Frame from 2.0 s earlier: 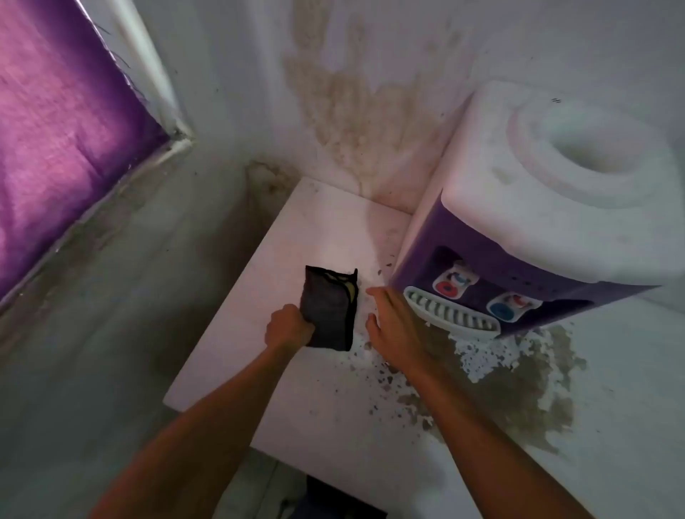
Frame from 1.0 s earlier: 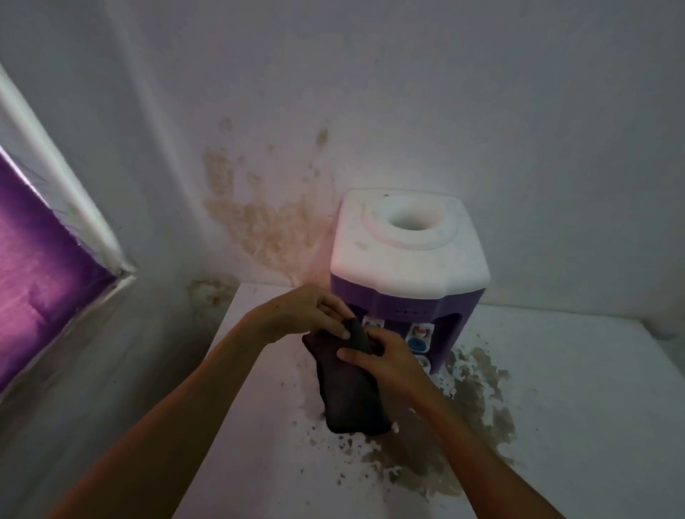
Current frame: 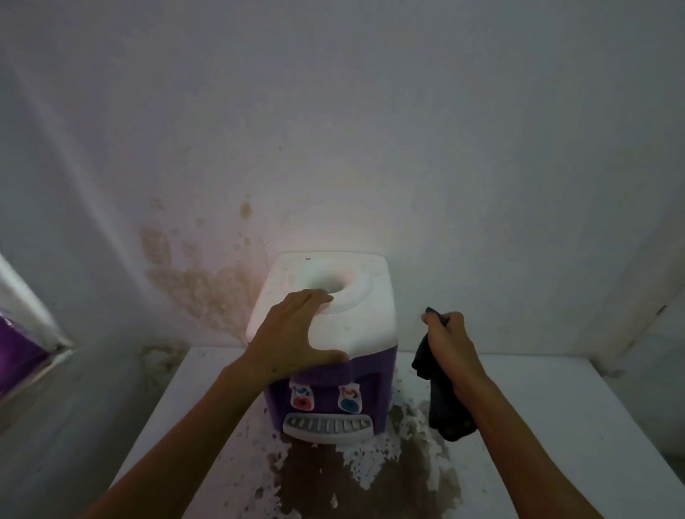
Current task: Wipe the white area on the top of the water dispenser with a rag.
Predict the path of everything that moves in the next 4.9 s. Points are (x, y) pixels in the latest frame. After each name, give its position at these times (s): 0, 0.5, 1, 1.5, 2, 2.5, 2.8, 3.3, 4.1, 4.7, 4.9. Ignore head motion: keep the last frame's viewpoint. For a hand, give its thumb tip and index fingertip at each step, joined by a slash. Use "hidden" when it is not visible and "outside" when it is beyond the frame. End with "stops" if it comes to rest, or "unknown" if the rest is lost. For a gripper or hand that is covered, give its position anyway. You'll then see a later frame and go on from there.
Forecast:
dark gray and yellow rag: (442, 380) (381, 349) (362, 328) (356, 340) (350, 364) (348, 371) (348, 339) (365, 349) (389, 340) (365, 352) (360, 364)
left hand: (350, 355)/(332, 298) (328, 353)/(318, 290) stops
right hand: (425, 313)/(430, 324) (370, 308)/(364, 295) (332, 299)/(331, 295) (332, 314)/(321, 317) (328, 331)/(320, 324) (333, 336)/(331, 327) (323, 315)/(324, 310) (340, 316)/(342, 314) (377, 318)/(375, 308) (358, 315)/(356, 309) (344, 331)/(341, 315)

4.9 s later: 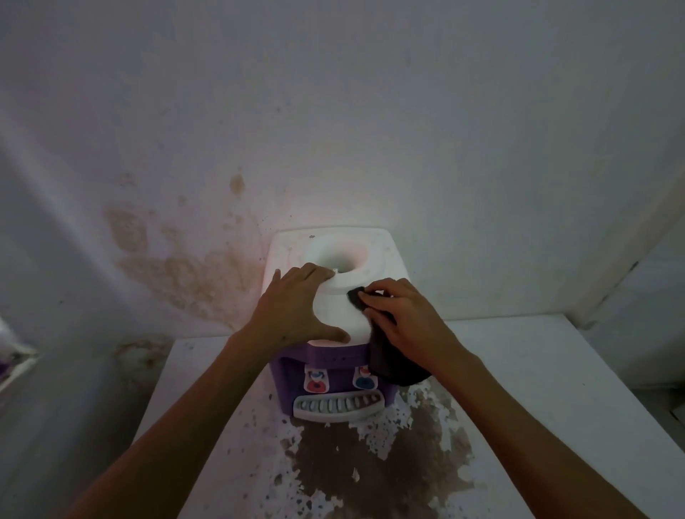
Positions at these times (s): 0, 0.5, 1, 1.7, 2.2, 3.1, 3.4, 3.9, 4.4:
dark gray and yellow rag: (389, 342) (380, 323) (382, 312) (384, 339) (359, 341) (367, 317) (346, 339) (355, 344) (353, 341)
left hand: (352, 335)/(333, 271) (351, 334)/(333, 271) (351, 333)/(333, 269) (352, 336)/(334, 271) (341, 331)/(333, 272) (294, 293)/(289, 275) (293, 325)/(277, 289) (291, 329)/(250, 301) (292, 333)/(264, 311)
right hand: (369, 310)/(362, 293) (360, 284)/(356, 272) (361, 266)/(354, 260) (369, 303)/(363, 292) (338, 302)/(329, 291) (353, 272)/(349, 269) (333, 296)/(325, 288) (356, 296)/(349, 288) (349, 291)/(340, 286)

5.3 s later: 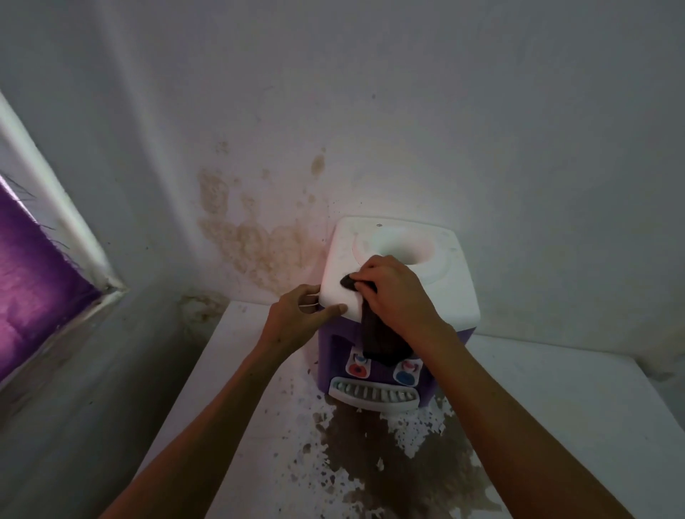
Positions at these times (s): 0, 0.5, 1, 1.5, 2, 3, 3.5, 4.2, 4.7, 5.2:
dark gray and yellow rag: (379, 324) (394, 336) (381, 336) (363, 327) (356, 306) (353, 310) (338, 303) (329, 302) (330, 280) (331, 287)
left hand: (342, 308)/(324, 290) (337, 294)/(321, 289) (336, 296)/(320, 290) (358, 295)/(365, 280) (373, 291)/(376, 266) (371, 290)/(380, 276) (359, 284)/(366, 272) (350, 273)/(353, 260) (352, 245)/(357, 234) (363, 257)/(369, 247)
right hand: (357, 280)/(351, 271) (368, 298)/(359, 286) (363, 291)/(356, 281) (380, 278)/(382, 272) (431, 276)/(422, 264) (420, 272)/(411, 274) (419, 268)/(413, 275) (404, 270)/(407, 268) (386, 270)/(389, 256) (384, 269)/(391, 257)

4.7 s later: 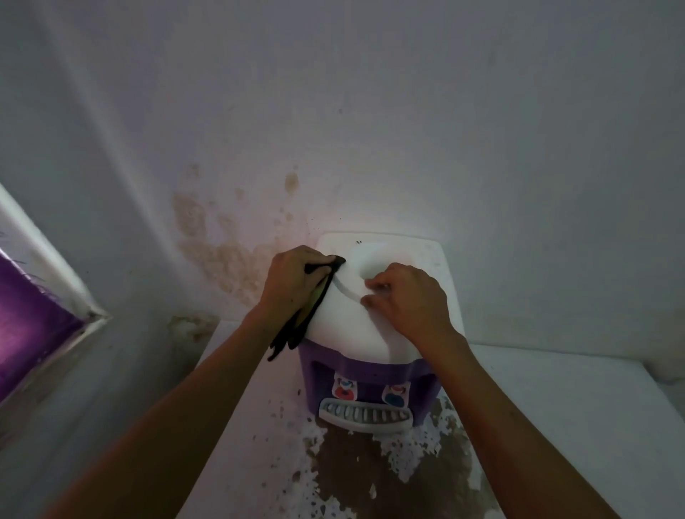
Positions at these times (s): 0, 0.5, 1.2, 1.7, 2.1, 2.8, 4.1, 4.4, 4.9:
dark gray and yellow rag: (306, 305) (306, 313) (298, 309) (295, 315) (307, 303) (313, 302) (302, 282) (297, 292) (311, 264)
left hand: (328, 267)/(334, 255) (339, 279)/(345, 269) (324, 276)/(327, 265) (324, 285)/(329, 273) (338, 265)/(344, 255) (344, 262)/(350, 255) (324, 253)/(330, 246) (324, 262)/(329, 254) (337, 234)/(344, 230)
right hand: (363, 292)/(367, 276) (361, 292)/(369, 278) (359, 299)/(370, 282) (358, 299)/(369, 284) (359, 297)/(369, 282) (358, 298)/(370, 283) (359, 301)/(371, 285) (358, 300)/(369, 284) (348, 294)/(373, 275)

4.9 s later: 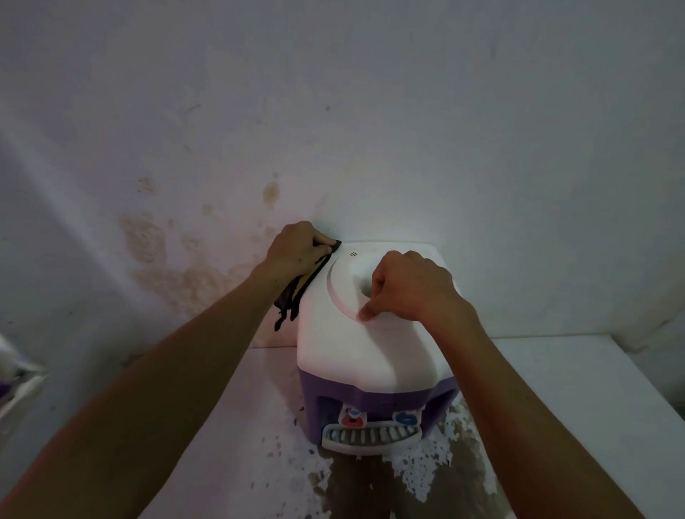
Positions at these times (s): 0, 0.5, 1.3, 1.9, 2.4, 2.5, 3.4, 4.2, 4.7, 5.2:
dark gray and yellow rag: (301, 282) (299, 295) (313, 291) (305, 287) (297, 291) (288, 299) (290, 335) (317, 374) (328, 372) (410, 399)
left hand: (328, 247)/(334, 241) (325, 262)/(330, 254) (341, 251)/(347, 245) (332, 247)/(337, 243) (314, 245)/(319, 242) (304, 254)/(302, 260) (318, 308)/(326, 298) (349, 323)/(353, 312) (336, 311)/(336, 305) (413, 331)/(403, 328)
right hand: (357, 318)/(380, 293) (359, 317)/(381, 300) (358, 314)/(382, 305) (358, 313)/(382, 301) (357, 315)/(382, 302) (357, 315)/(382, 301) (358, 316)/(382, 304) (382, 308)/(378, 307) (437, 303)/(423, 291) (466, 302)/(452, 291)

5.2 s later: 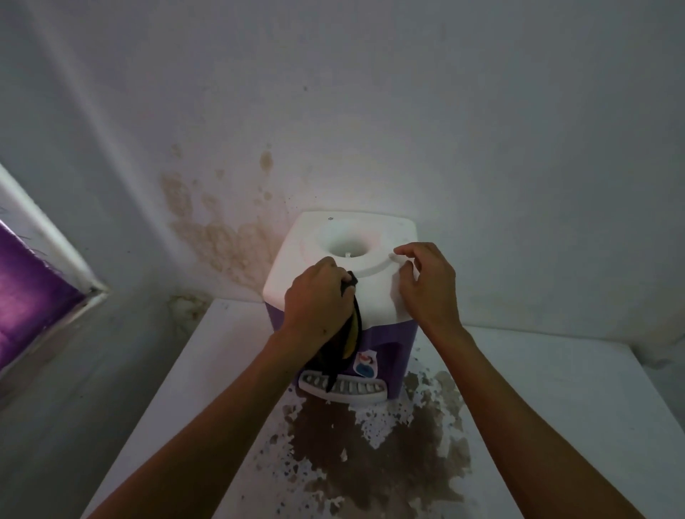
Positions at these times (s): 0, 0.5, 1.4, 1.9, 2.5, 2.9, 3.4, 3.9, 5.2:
dark gray and yellow rag: (341, 334) (377, 322) (365, 327) (406, 303) (410, 297) (398, 325) (424, 308) (425, 289) (412, 290)
left hand: (351, 278)/(348, 277) (385, 256)/(381, 281) (341, 265)/(346, 252) (354, 264)/(359, 246) (359, 262)/(360, 249) (360, 265)/(360, 251) (366, 262)/(361, 251) stops
right hand: (409, 263)/(399, 252) (428, 272)/(418, 270) (357, 284)/(353, 273) (407, 263)/(403, 253) (409, 254)/(400, 248) (381, 284)/(372, 270) (410, 279)/(402, 266) (414, 251)/(406, 244) (396, 247)/(391, 240)

